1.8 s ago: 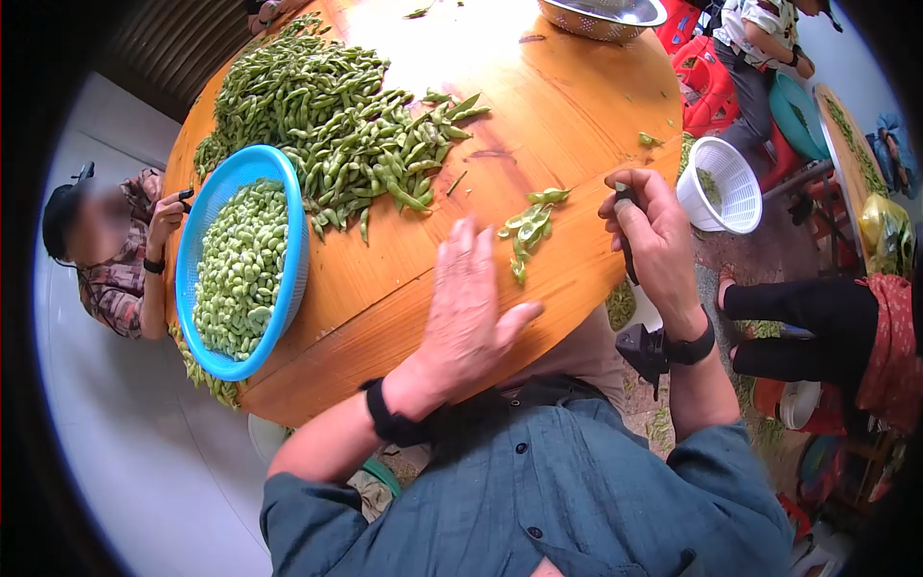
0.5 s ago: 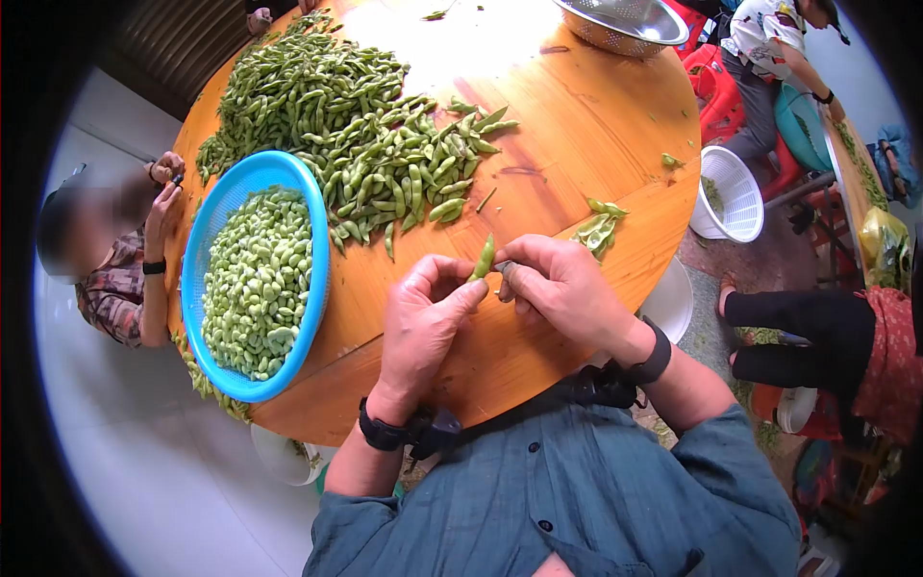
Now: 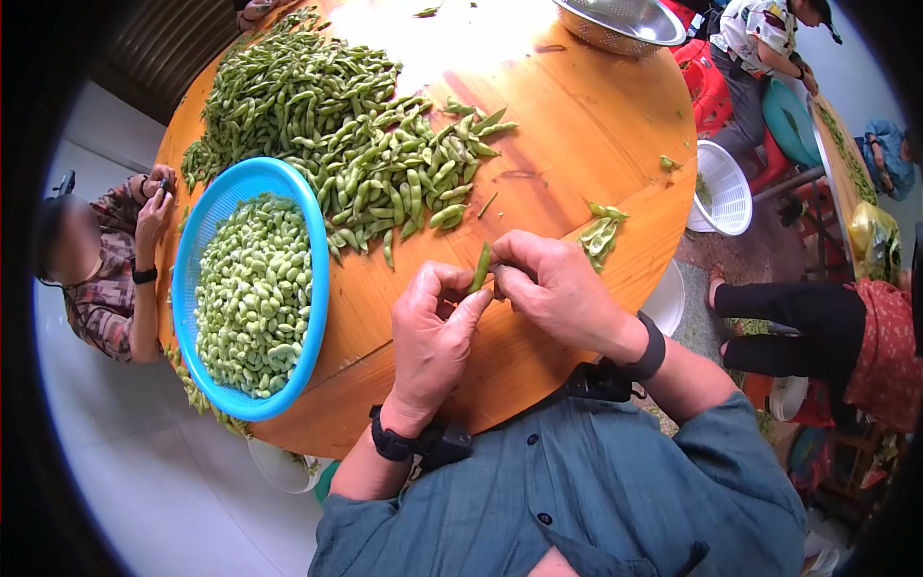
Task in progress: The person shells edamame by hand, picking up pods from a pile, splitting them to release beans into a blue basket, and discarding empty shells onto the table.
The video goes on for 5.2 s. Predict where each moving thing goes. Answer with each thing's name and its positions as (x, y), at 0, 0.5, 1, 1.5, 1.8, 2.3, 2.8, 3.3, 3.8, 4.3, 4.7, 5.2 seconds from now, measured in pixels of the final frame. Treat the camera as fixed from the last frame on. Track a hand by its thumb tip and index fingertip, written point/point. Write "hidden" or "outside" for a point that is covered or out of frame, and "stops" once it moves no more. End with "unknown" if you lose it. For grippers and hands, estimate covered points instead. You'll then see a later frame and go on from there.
small dark-handled knife: (496, 268) (496, 276) (496, 284) (496, 292) (501, 295) (504, 250) (524, 290) (519, 292) (519, 295) (519, 299) (523, 297) (522, 272)
green edamame pod: (480, 268) (468, 268) (470, 271) (470, 275) (468, 285) (474, 282) (473, 286) (473, 290) (470, 299) (467, 300) (468, 293) (474, 280)
left hand: (484, 293)/(469, 289) (474, 293)/(461, 286) (485, 291)/(465, 289) (467, 283)/(475, 282) (445, 276)/(469, 295) (473, 281)/(480, 286) (474, 282)/(468, 258) (477, 284)/(462, 265) (461, 278)/(455, 270) (472, 290)/(457, 275) (456, 275)/(459, 267) (465, 289)/(471, 287)
right hand: (506, 270)/(496, 266) (485, 262)/(485, 259) (488, 262)/(491, 265) (489, 268)/(492, 272) (487, 273)/(487, 286) (477, 260)/(474, 259) (474, 256)/(479, 268) (465, 255)/(476, 274) (470, 268)/(471, 277) (468, 276)/(469, 282) (474, 262)/(475, 271) (487, 256)/(485, 258)

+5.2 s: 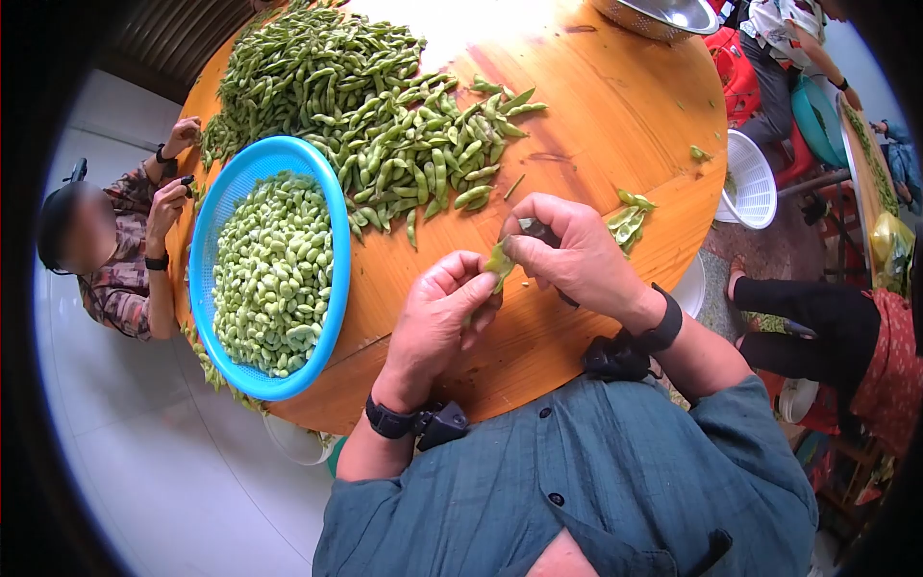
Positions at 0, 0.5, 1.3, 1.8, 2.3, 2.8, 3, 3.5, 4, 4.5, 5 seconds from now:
small dark-handled knife: (548, 260) (542, 254) (532, 244) (519, 252) hidden hidden hidden hidden hidden hidden (514, 247)
green edamame pod: (499, 265) (593, 234) hidden hidden hidden hidden hidden hidden hidden hidden hidden
green edamame pod: (473, 195) (473, 195) (485, 246) (496, 245) (500, 247) (499, 253) (498, 255) (498, 254) (490, 259) (489, 257) (487, 269)
left hand: (490, 274)/(495, 272) (306, 272)/(291, 250) (474, 236)/(486, 233) (490, 260)/(489, 249) (500, 269)/(486, 262) (494, 269)/(488, 262) (497, 273)/(486, 271) (492, 276)/(479, 263) (480, 260)/(476, 256) (495, 253)/(489, 263) (494, 268)/(494, 266)
right hand: (513, 242)/(510, 243) (620, 207)/(605, 188) (532, 247)/(517, 236) (524, 254)/(511, 253) (517, 251)/(515, 247) (517, 255)/(517, 256) (517, 260)/(519, 259) (517, 265)/(517, 270) (515, 254)/(512, 262) (507, 269)/(508, 285) (504, 256)/(507, 254)

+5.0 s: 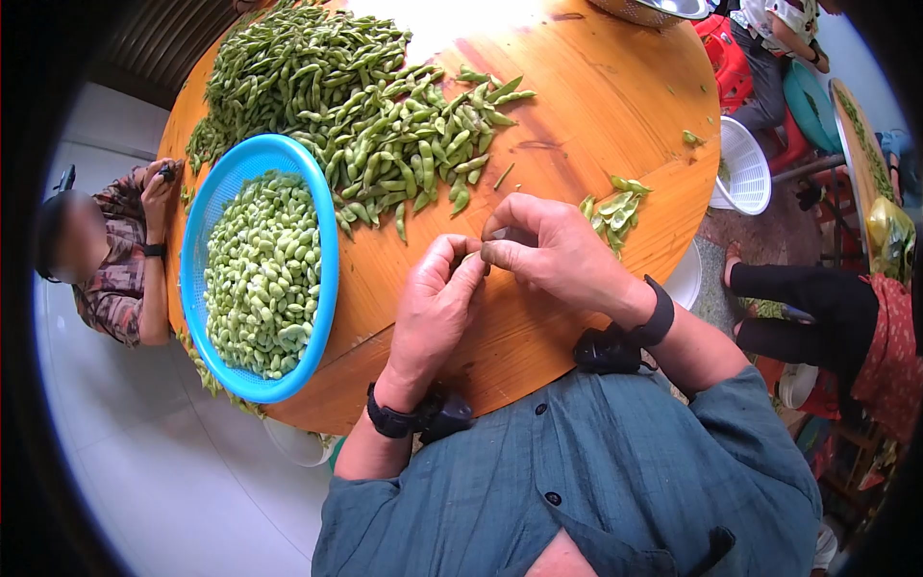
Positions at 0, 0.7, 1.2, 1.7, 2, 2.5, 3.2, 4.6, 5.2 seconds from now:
small dark-handled knife: (505, 237) (521, 226) (511, 237) (555, 209) (602, 205) (530, 231) hidden (530, 242) hidden
green edamame pod: (477, 260) (480, 252) (468, 261) (510, 236) (567, 228) hidden hidden hidden hidden
green edamame pod: (460, 202) (460, 202) (460, 202) (460, 202) (461, 195) (475, 231) (487, 244) stops
left hand: (484, 259)/(485, 257) (490, 255)/(486, 254) (482, 259)/(480, 248) (452, 247)/(458, 243) (464, 210)/(450, 195) (465, 220)/(472, 234) (482, 254)/(475, 255) (475, 248)/(486, 247) (483, 244)/(496, 261)
right hand: (495, 247)/(497, 244) (500, 236)/(505, 221) (493, 241)/(495, 219) (539, 212)/(534, 199) (594, 211)/(597, 204) (523, 228)/(512, 215) (505, 242)/(513, 239) (502, 259)/(509, 255) (502, 247)/(509, 239)

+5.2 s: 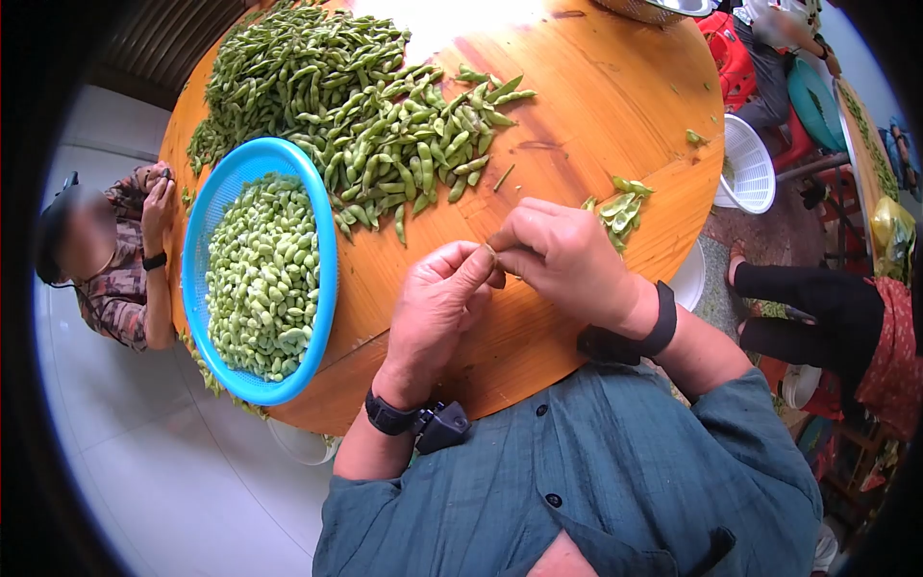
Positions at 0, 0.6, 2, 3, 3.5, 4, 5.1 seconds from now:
green edamame pod: (489, 254) (560, 230) hidden hidden hidden hidden hidden
green edamame pod: (399, 222) (399, 222) (483, 248) (488, 272) (489, 266) (484, 274) (495, 262)
left hand: (482, 247)/(495, 265) (256, 291)/(251, 268) (475, 256)/(477, 248) (473, 275)/(476, 274) (489, 278)/(477, 269) (466, 259)/(482, 269) (481, 248)/(495, 267)
right hand: (501, 251)/(508, 243) (575, 227)/(574, 214) (514, 247)/(500, 244) (511, 262)/(501, 255) (510, 258)/(517, 259) (515, 269)/(512, 267) (503, 259)/(511, 252)

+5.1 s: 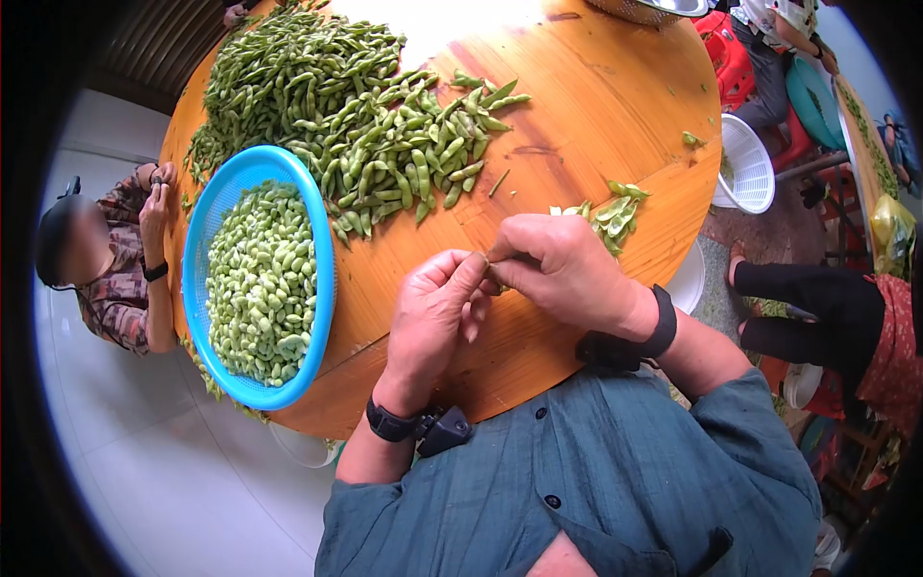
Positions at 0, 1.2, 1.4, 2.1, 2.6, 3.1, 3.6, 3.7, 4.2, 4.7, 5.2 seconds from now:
small dark-handled knife: hidden hidden (599, 217) (531, 253) (494, 244) hidden hidden hidden hidden hidden (520, 259)
green edamame pod: (489, 268) (551, 235) (557, 222) hidden hidden hidden hidden hidden hidden hidden hidden
green edamame pod: (423, 211) (423, 211) (423, 211) (416, 194) (478, 242) (484, 250) (482, 256) (482, 262) (476, 269) (476, 265) (488, 277)
left hand: (475, 254)/(489, 273) (310, 317)/(307, 298) (323, 287)/(309, 267) (408, 194)/(398, 193) (481, 262)/(468, 253) (490, 273)/(476, 266) (485, 276)/(468, 269) (497, 279)/(475, 275) (464, 264)/(479, 276) (461, 259)/(475, 269) (488, 275)/(473, 249)
right hand: (497, 266)/(505, 258) (570, 241)/(568, 233) (589, 223)/(584, 210) (526, 255)/(511, 251) (506, 245)/(492, 250) (506, 248)/(494, 240) (504, 253)/(502, 254) (506, 254)/(506, 257) (502, 263)/(505, 264) (480, 262)/(481, 251) (491, 268)/(488, 266)

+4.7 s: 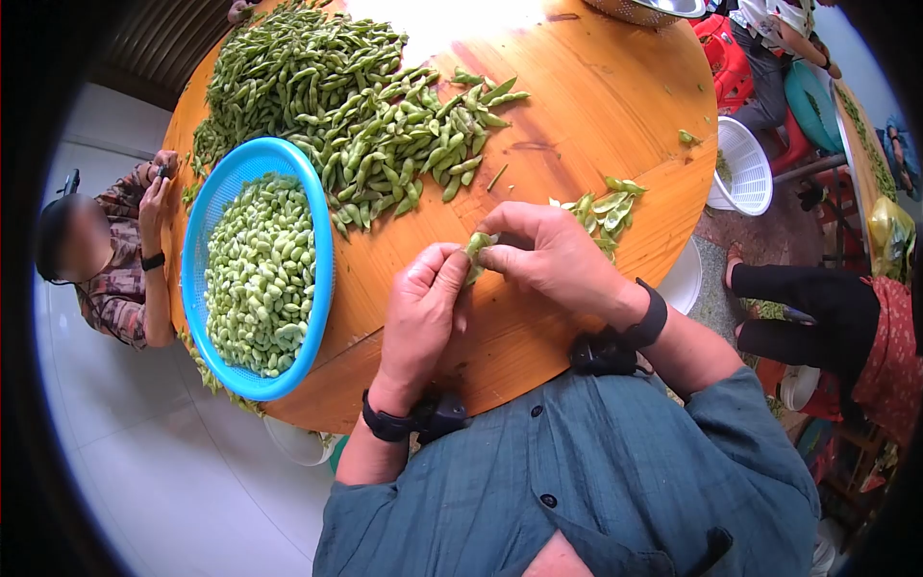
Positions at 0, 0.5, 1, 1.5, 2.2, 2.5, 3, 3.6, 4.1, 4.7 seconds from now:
small dark-handled knife: hidden (518, 249) (527, 279) (523, 274) (522, 275) (510, 296) (524, 260) (514, 290) (565, 273) hidden
green edamame pod: (475, 257) (486, 268) (485, 279) (483, 278) (488, 263) (486, 291) (496, 267) (492, 271) (517, 250) (543, 264)
left hand: (459, 249)/(474, 260) (486, 265)/(472, 240) (486, 284)/(479, 260) (486, 272)/(471, 251) (476, 276)/(473, 260) (467, 290)/(467, 277) (435, 262)/(446, 263) (476, 276)/(480, 276) (463, 289)/(476, 273) (338, 291)/(322, 268)
right hand: (478, 252)/(480, 242) (489, 258)/(486, 257) (485, 264)/(485, 268) (479, 252)/(482, 257) (480, 257)/(485, 251) (476, 275)/(477, 272) (497, 259)/(497, 248) (489, 278)/(491, 273) (521, 230)/(523, 223) (532, 213)/(523, 204)

